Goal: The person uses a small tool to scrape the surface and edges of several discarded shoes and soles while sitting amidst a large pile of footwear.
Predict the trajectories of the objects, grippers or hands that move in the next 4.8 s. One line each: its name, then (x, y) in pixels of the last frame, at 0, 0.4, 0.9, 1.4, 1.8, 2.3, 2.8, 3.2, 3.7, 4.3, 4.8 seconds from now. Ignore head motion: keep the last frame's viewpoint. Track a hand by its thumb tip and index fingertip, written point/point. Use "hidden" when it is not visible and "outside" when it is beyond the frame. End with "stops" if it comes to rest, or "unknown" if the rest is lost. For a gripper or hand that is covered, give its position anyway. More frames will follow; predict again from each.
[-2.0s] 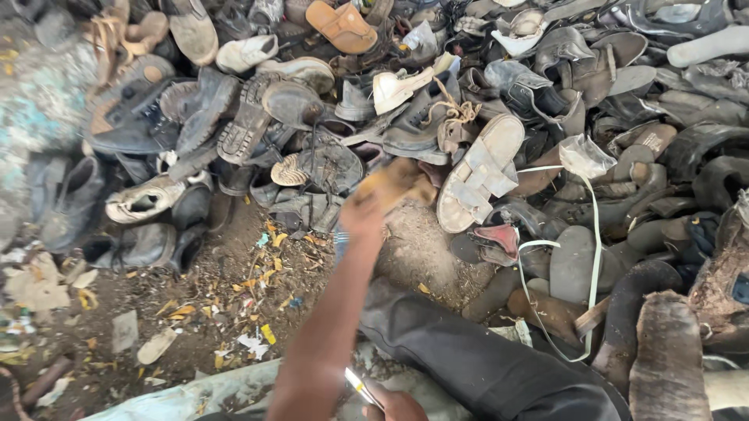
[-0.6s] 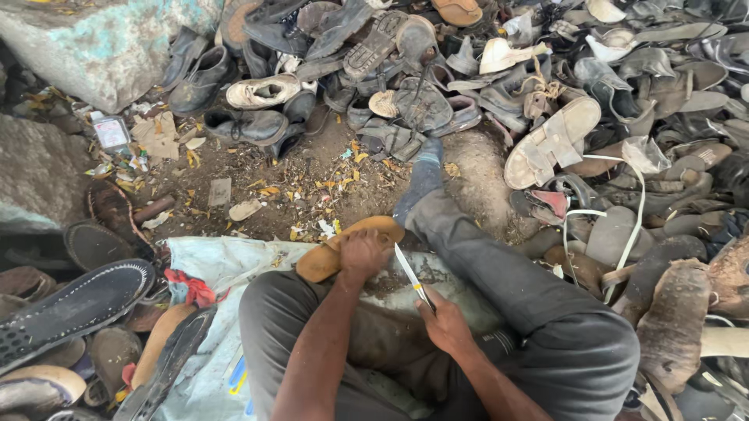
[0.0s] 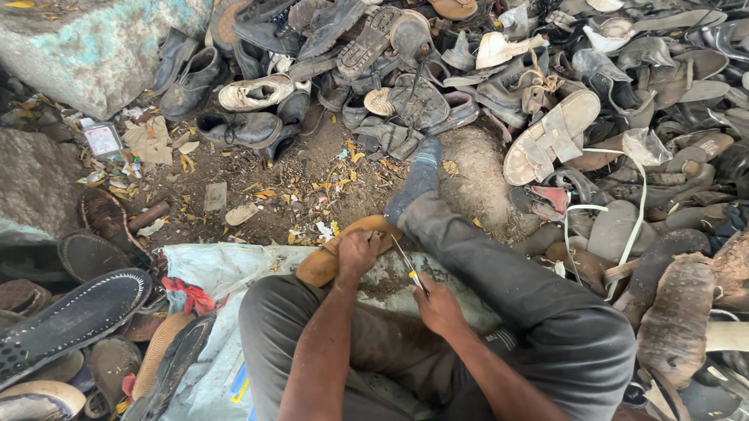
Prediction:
knife with yellow band: (412, 271) (398, 250) (395, 252) (398, 257) (401, 266) (387, 263) (386, 270) (387, 289) (383, 264) (385, 288) (374, 303)
tan leather sandal: (345, 249) (342, 250) (343, 251) (347, 247) (365, 236) stops
left hand: (378, 233)/(373, 241) (375, 236)/(370, 245) (374, 237)/(369, 241) (365, 221)/(368, 229) (356, 214)/(365, 217) (359, 217)/(364, 218) (357, 217)/(360, 220) (355, 211)/(362, 215) (357, 208)/(365, 210) (359, 207)/(368, 211) (338, 202)/(349, 206)
right hand: (414, 288)/(415, 279) (402, 261)/(400, 252) (400, 268)/(401, 260) (400, 272)/(402, 259) (405, 279)/(406, 275) (392, 271)/(393, 280) (390, 283)/(390, 289) (390, 300)/(395, 311) (387, 275)/(387, 285) (388, 297)/(384, 300) (376, 313)/(379, 306)

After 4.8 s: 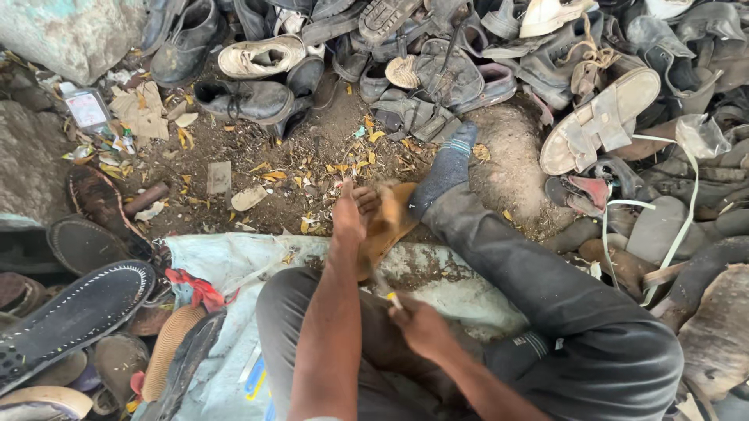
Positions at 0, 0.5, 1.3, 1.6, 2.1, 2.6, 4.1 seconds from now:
knife with yellow band: (390, 295) (422, 251) (374, 225) (376, 241) (364, 253) (414, 297) (394, 277)
tan leather sandal: (383, 228) (387, 221) (380, 223) (378, 224) (376, 228) (373, 240) hidden
left hand: (352, 184)/(363, 188) (376, 228)/(366, 211) (353, 198)/(352, 214) (348, 202)/(352, 214) (322, 201)/(332, 212) (461, 239)/(462, 221) (347, 218)/(333, 201)
right hand: (393, 307)/(395, 297) (420, 271)/(420, 259) (377, 233)/(375, 229) (380, 253)/(379, 247) (368, 265)/(366, 259) (416, 305)/(413, 299) (398, 299)/(401, 277)

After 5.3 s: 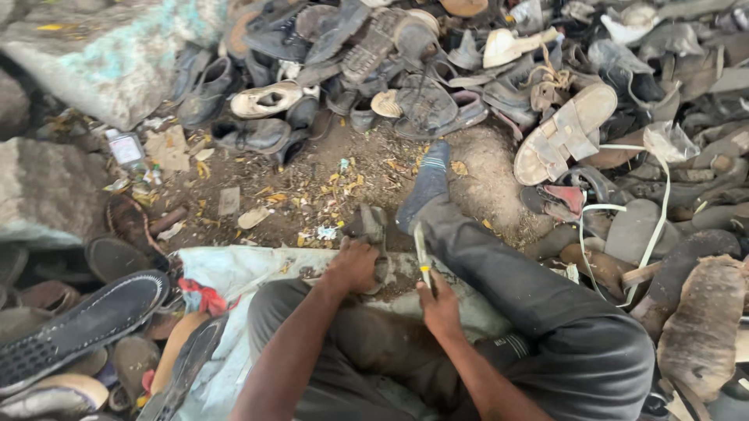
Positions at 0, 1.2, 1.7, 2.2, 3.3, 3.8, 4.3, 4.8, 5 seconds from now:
knife with yellow band: (424, 265) (417, 261) (415, 259) (410, 266) (400, 282) (408, 263) (396, 248) (389, 248) (392, 269)
dark grey strapped sandal: (369, 242) (384, 242) (385, 245) (387, 244) (381, 250) stops
left hand: (369, 269)/(370, 256) (394, 227)/(388, 225) (394, 232)/(389, 229) (392, 232)/(390, 231) (358, 213)/(359, 215) (382, 230)/(367, 206) (374, 226)/(372, 221) (373, 226)/(367, 220) (372, 225)/(365, 219)
right hand: (420, 285)/(423, 273) (420, 277)/(421, 266) (417, 275)/(419, 262) (410, 280)/(412, 269) (402, 303)/(407, 282) (410, 281)/(413, 265) (397, 260)/(401, 246) (392, 267)/(393, 251) (393, 281)/(394, 260)

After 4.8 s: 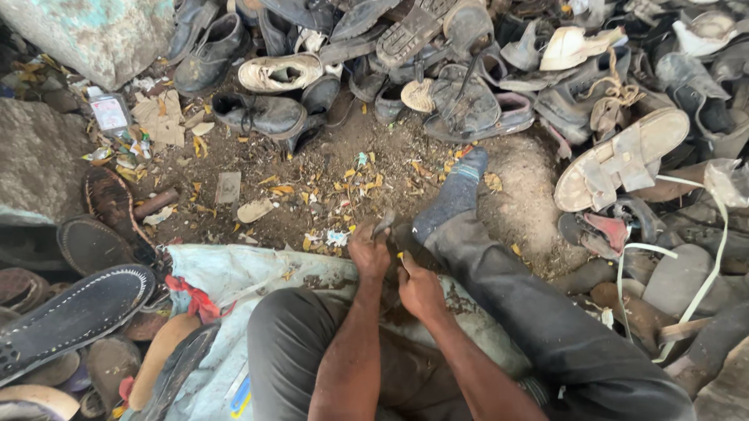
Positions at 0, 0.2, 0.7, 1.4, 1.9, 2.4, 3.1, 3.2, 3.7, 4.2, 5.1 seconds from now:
knife with yellow band: (400, 255) (403, 280) (401, 279) (401, 290) (467, 311) (440, 301) (448, 306) (447, 309) (427, 302) (427, 313) (422, 314)
dark grey strapped sandal: (394, 257) (393, 257) (394, 257) (398, 252) (390, 250) (405, 247) (405, 268) (406, 269) (408, 268) stops
left hand: (386, 229)/(380, 222) (385, 228)/(378, 221) (382, 223)/(377, 224) (368, 208)/(359, 192) (404, 293)/(392, 272) (417, 277)/(411, 261) (402, 282)/(401, 272) (410, 288)/(400, 277) (405, 293)/(400, 287) (403, 301)/(403, 293) (408, 295)/(406, 289)
right hand: (402, 276)/(405, 258) (402, 293)/(405, 270) (404, 300)/(407, 275) (401, 312)/(405, 289) (464, 333)/(468, 309) (443, 328)/(452, 304) (450, 329)/(454, 306) (448, 329)/(451, 306) (432, 323)/(433, 300) (433, 332)/(431, 308) (427, 339)/(428, 317)

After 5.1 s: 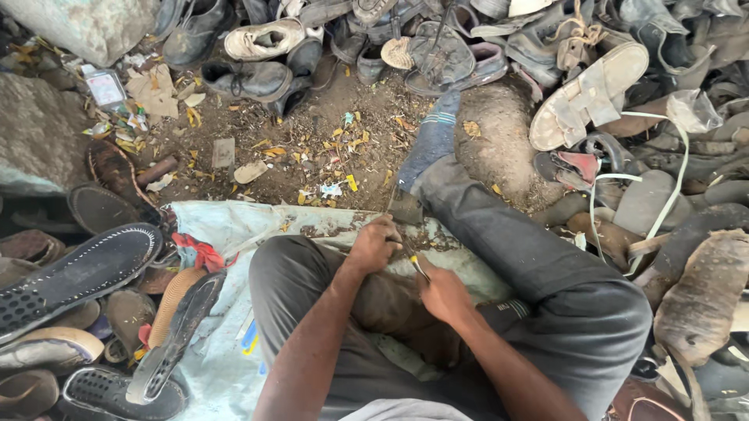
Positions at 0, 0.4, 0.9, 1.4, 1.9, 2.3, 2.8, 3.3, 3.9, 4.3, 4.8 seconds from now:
knife with yellow band: (413, 258) (413, 270) (407, 263) (402, 288) (408, 229) (391, 217) (390, 219) (390, 235) (404, 267) (449, 257) (447, 257)
dark grey strapped sandal: (401, 225) (402, 224) (403, 222) (399, 223) (398, 224) (398, 217) (399, 218) (396, 223) (394, 219) (396, 216) (353, 227)
left hand: (400, 245)/(398, 240) (405, 244)/(404, 239) (405, 237)/(403, 232) (402, 226)/(400, 223) (372, 209)/(368, 202) (387, 217)/(375, 218) (384, 221)/(379, 224) (371, 217)/(365, 219) (369, 191)/(358, 173) (399, 222)/(374, 207) (326, 222)/(332, 219)
right hand: (419, 280)/(419, 261) (415, 289)/(416, 273) (407, 283)/(409, 273) (404, 293)/(406, 280) (409, 248)/(411, 235) (394, 233)/(398, 217) (394, 236)/(394, 224) (398, 261)/(401, 251) (407, 286)/(406, 265) (448, 277)/(453, 260) (446, 278)/(450, 257)

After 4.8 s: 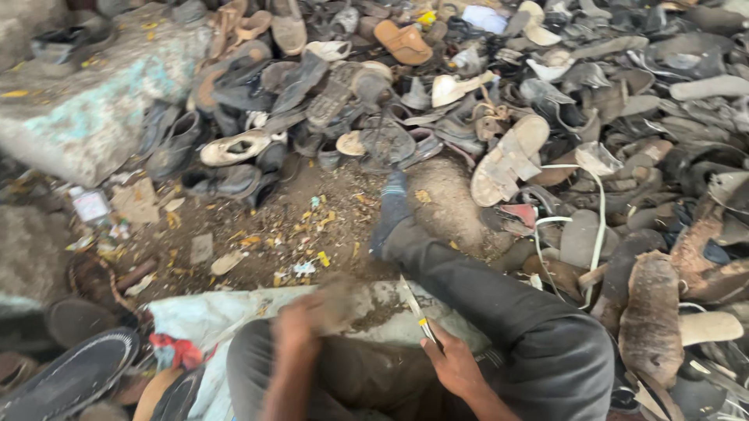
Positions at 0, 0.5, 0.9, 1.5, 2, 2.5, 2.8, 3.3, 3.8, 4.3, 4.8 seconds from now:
knife with yellow band: (421, 319) (503, 196) (517, 180) (384, 280) (438, 303) (416, 294) (412, 304) (411, 295) (391, 271) (402, 290) (390, 294)
beige two-strap sandal: (510, 160) (510, 160) (513, 166) (357, 275) (339, 284) (360, 289) (364, 297) stops
left hand: (303, 302)/(309, 298) (200, 316)/(192, 305) (362, 298)/(354, 284) (353, 287)/(354, 285) (371, 282)/(341, 259) (393, 294)/(375, 272) (372, 278)/(364, 268) (373, 283)/(366, 285) (374, 283)/(368, 284) (375, 284)/(370, 282) (374, 283)/(366, 287)
right hand: (424, 340)/(425, 318) (489, 219)/(498, 219) (495, 201)/(512, 194) (380, 308)/(394, 300) (427, 324)/(429, 328) (414, 313)/(418, 324) (417, 319)/(419, 318) (418, 304)/(416, 292) (402, 283)/(399, 273) (407, 299)/(403, 288) (399, 309)/(397, 295)

